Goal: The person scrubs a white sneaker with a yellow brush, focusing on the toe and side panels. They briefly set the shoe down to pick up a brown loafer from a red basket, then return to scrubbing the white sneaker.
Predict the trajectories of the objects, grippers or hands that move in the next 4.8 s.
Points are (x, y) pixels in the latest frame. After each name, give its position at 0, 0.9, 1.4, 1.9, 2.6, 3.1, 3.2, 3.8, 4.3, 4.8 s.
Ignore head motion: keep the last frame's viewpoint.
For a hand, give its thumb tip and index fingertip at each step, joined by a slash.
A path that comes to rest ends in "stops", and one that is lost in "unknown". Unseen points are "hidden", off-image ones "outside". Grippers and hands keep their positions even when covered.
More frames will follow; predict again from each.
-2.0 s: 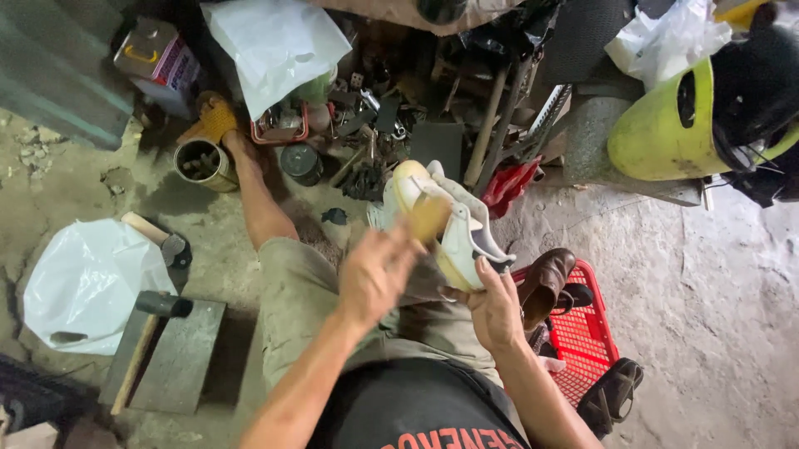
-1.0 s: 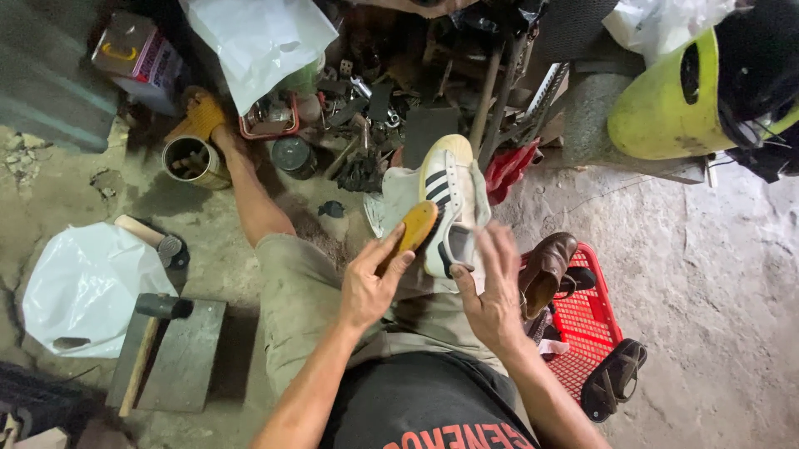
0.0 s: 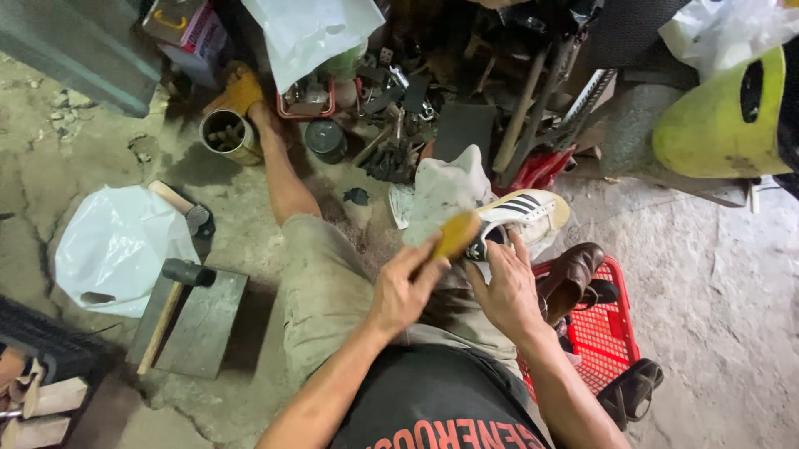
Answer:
white sneaker with black stripes: (516, 223) (510, 231) (496, 243) (499, 261) (497, 245) (496, 244) (497, 245) (496, 244) (493, 260) (554, 194)
yellow scrub brush: (454, 237) (443, 224) (451, 214) (453, 221) (481, 243) (504, 267) (489, 249) (466, 236) (417, 215) (412, 206)
left hand: (449, 264)/(440, 237) (442, 249)/(433, 225) (440, 244)/(434, 213) (443, 250)/(437, 225) (472, 264)/(475, 232) (486, 294)/(491, 261) (477, 273)/(481, 248) (457, 258)/(460, 247) (412, 241)/(402, 211) (409, 233)/(398, 200)
right hand: (469, 267)/(480, 254) (473, 256)/(480, 243) (472, 256)/(484, 253) (479, 201)/(460, 192) (555, 178)/(492, 186) (564, 183)/(488, 187) (572, 190)/(500, 188) (565, 193)/(494, 190) (470, 214)/(475, 209) (645, 175)/(611, 179)

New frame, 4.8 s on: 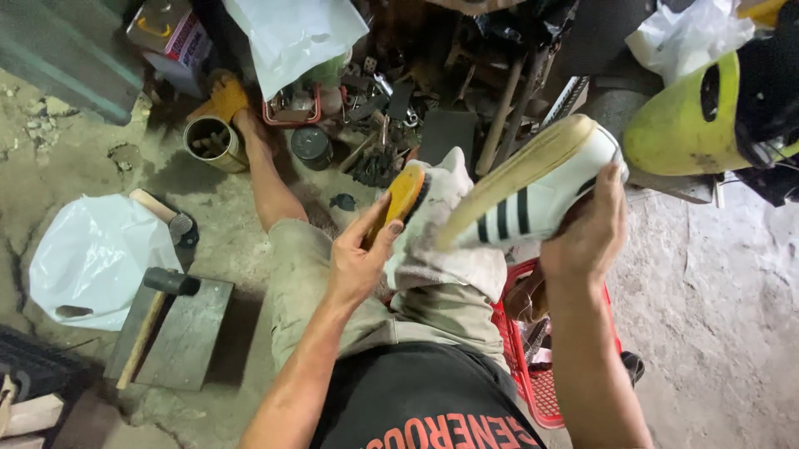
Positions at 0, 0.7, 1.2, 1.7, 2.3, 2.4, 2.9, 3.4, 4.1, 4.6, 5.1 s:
white sneaker with black stripes: (537, 185) (482, 219) (515, 232) (510, 241) (501, 244) (497, 238) (506, 237) (475, 231) (470, 219) stops
yellow scrub brush: (402, 200) (460, 229) (438, 210) (470, 226) (437, 204) (468, 230) (425, 195) (422, 188) (470, 232) (427, 204) (431, 191)
left hand: (399, 226)/(388, 195) (451, 260)/(447, 228) (432, 236)/(437, 205) (457, 257)/(460, 230) (425, 236)/(423, 204) (452, 261)/(458, 231) (421, 223)/(412, 199) (419, 218)/(408, 195) (458, 265)/(456, 233) (433, 244)/(428, 221) (428, 223)/(420, 199)
right hand: (619, 164)/(589, 169) (495, 229)/(476, 240) (528, 241)/(510, 227) (498, 258)/(482, 260) (470, 264)/(467, 270) (475, 257)/(468, 265) (496, 245)/(484, 235) (513, 204)/(459, 211) (529, 194)/(469, 200) (530, 187)/(474, 193) (520, 183)/(465, 190)

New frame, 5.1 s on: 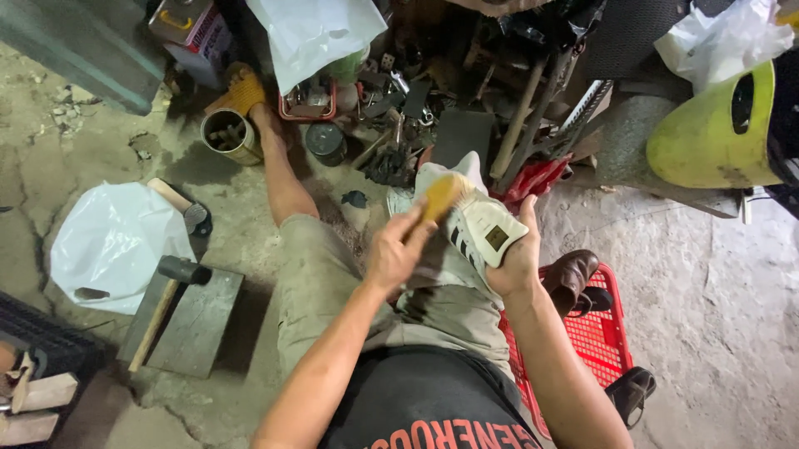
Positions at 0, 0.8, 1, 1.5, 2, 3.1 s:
white sneaker with black stripes: (481, 232) (476, 242) (478, 241) (463, 279) (471, 269) (488, 247)
yellow scrub brush: (438, 200) (448, 214) (392, 219) (406, 237) (415, 240) (450, 221)
left hand: (435, 232)/(427, 206) (440, 244)/(435, 214) (396, 249)/(388, 223) (395, 268)/(395, 238) (396, 260)/(404, 233) (448, 257)/(444, 229)
right hand: (531, 194)/(474, 199) (507, 213)/(458, 215) (496, 209)/(464, 215) (429, 305)/(417, 282) (420, 287)/(418, 254) (519, 223)/(484, 214)

